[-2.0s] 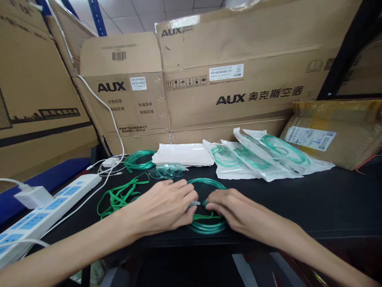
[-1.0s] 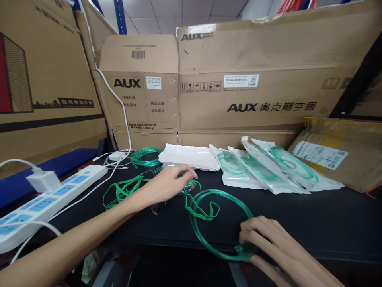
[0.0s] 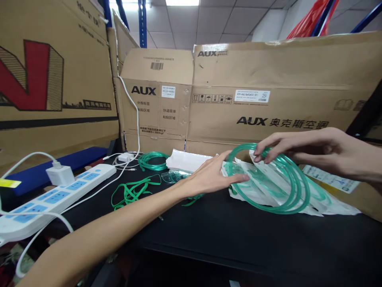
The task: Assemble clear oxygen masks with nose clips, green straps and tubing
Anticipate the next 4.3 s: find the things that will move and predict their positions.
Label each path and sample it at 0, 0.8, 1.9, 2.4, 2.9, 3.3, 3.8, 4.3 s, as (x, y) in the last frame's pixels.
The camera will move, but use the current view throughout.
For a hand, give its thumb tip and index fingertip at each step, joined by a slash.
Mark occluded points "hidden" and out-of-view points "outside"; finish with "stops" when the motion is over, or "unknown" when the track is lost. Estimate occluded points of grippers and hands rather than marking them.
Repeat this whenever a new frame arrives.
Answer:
coiled green tubing: (269, 179) (181, 148) (154, 158) stops
clear oxygen mask: (192, 194) (192, 194) (200, 184) (212, 176) (208, 175) (217, 183) (217, 188) (225, 188)
green elastic strap: (192, 200) (192, 200) (218, 200) (209, 193) (200, 192) (202, 195) (208, 199) (208, 207)
left hand: (251, 177)/(239, 155) (170, 136)/(169, 141) (202, 194)/(192, 192) (195, 188)/(202, 188) (196, 182)/(203, 175) (202, 184)/(202, 189) (212, 191)/(209, 193) (211, 198)/(205, 193)
right hand: (287, 153)/(267, 163) (188, 143)/(186, 142) (198, 177)/(208, 193) (212, 160)/(204, 175) (205, 180)/(197, 167) (211, 178)/(208, 181) (208, 185)/(203, 184) (218, 182)/(209, 178)

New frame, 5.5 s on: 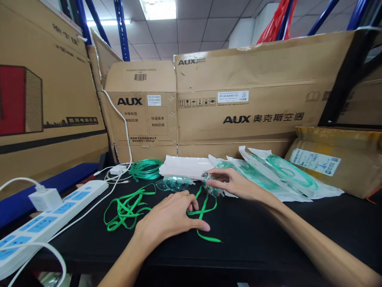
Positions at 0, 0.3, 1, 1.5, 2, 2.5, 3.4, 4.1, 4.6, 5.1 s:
clear oxygen mask: (213, 184) (214, 180) (212, 183) (207, 192) (202, 190) (197, 193) (209, 214) (210, 212) (208, 212) (210, 214)
green elastic strap: (203, 215) (205, 213) (137, 207) (135, 212) (126, 206) (126, 206) hidden hidden hidden hidden
silver metal nose clip: hidden hidden hidden hidden (194, 188) (194, 189) (203, 206) (205, 202) (206, 201) (207, 204)
left hand: (208, 224)/(197, 213) (201, 212)/(199, 216) (148, 191)/(145, 184) (151, 196)/(151, 181) (194, 184)/(195, 196) (192, 189)/(194, 196) (205, 207)/(198, 199) (209, 209)/(208, 214) (206, 207)/(207, 211) (209, 211)/(206, 208)
right hand: (205, 182)/(204, 181) (208, 174)/(204, 173) (205, 180)/(201, 179) (202, 193)/(193, 183) (197, 202)/(193, 186) (198, 192)/(192, 183) (206, 209)/(202, 201) (208, 207)/(204, 196) stops

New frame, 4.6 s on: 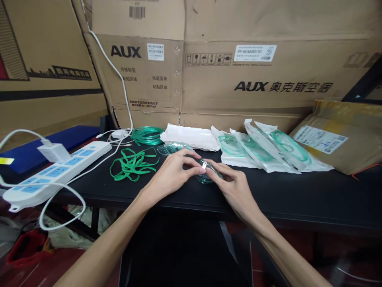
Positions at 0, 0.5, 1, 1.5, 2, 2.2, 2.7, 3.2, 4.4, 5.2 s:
clear oxygen mask: (206, 172) (208, 174) (209, 174) (206, 172) (207, 171) (206, 173) (202, 173) (202, 173) (189, 147) (183, 148)
silver metal nose clip: (204, 165) (205, 168) (201, 169) (194, 168) (195, 168) (193, 163) (162, 177) (159, 178) stops
left hand: (205, 169)/(205, 172) (207, 172)/(204, 169) (205, 177)/(207, 166) (198, 175)/(198, 166) (199, 175)/(202, 165) (196, 167)/(199, 159) (172, 185)/(175, 176) (167, 186)/(172, 173) (180, 144)/(183, 143) (182, 148)/(184, 144)
right hand: (206, 168)/(201, 161) (206, 168)/(202, 161) (207, 166)/(206, 167) (199, 176)/(198, 163) (200, 172)/(202, 165) (199, 174)/(201, 167) (199, 174)/(201, 168) (199, 174)/(200, 168) (192, 146)/(192, 141) (186, 151)/(185, 145)

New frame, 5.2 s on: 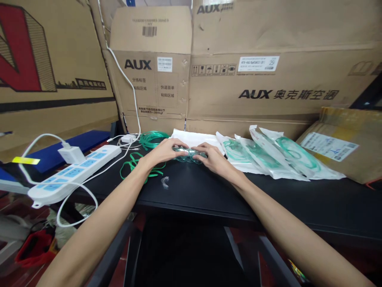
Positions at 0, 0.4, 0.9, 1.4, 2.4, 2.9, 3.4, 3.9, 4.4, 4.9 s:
clear oxygen mask: (189, 153) (190, 153) (198, 157) stops
white and clear packaging pouch: (297, 154) (297, 154) (297, 154) (284, 144) (202, 109) (200, 115) (207, 116) (209, 120) (215, 123) (196, 140)
coiled green tubing: (297, 154) (297, 154) (291, 148) (286, 143) (207, 112) (205, 116) (212, 119) (213, 120) (222, 124) (260, 116)
green elastic strap: hidden hidden hidden hidden hidden (194, 112) (205, 112) (204, 114) (210, 120) (221, 133)
left hand: (188, 152)/(190, 149) (188, 152)/(189, 148) (187, 145)/(189, 143) (186, 145)/(188, 145) (199, 106)/(204, 112) (193, 105)/(194, 113) (202, 107)/(203, 114) (197, 106)/(198, 111) (187, 111)/(186, 116) (174, 126)/(172, 124)
right hand: (192, 155)/(191, 150) (193, 151)/(192, 144) (265, 137)/(269, 132) (275, 138)/(276, 131) (210, 126)/(205, 122) (222, 130)/(222, 128) (222, 129)/(220, 130) (217, 129)/(214, 129) (233, 123)/(229, 124) unknown

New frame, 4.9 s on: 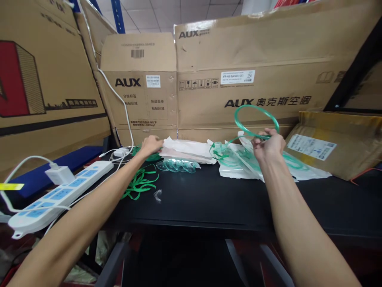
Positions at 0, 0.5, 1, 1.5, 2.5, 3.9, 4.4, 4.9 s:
coiled green tubing: (238, 125) (274, 115) (263, 111) (238, 101) (221, 193) hidden hidden (232, 190)
clear oxygen mask: hidden (234, 153) (230, 155) (220, 158) (194, 208) hidden hidden (185, 189)
green elastic strap: (211, 141) (223, 151) (221, 155) (193, 190) (188, 208) hidden (173, 204) (178, 193)
left hand: (165, 137)/(163, 135) (191, 153)/(188, 149) (204, 147)/(199, 143) (226, 172)/(227, 158) (196, 218)/(192, 206) unknown

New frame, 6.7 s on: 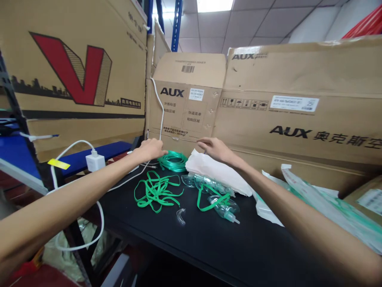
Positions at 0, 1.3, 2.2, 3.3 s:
clear oxygen mask: (226, 208) (231, 216) (242, 200) (243, 197)
green elastic strap: (210, 199) (223, 205) (237, 205) (222, 210)
left hand: (170, 153)/(164, 152) (216, 198)/(216, 199) (241, 197)/(243, 199) (238, 196)/(237, 199)
right hand: (195, 145)/(194, 143) (234, 221)/(231, 208) (242, 192)/(240, 192) (243, 195)/(239, 185)

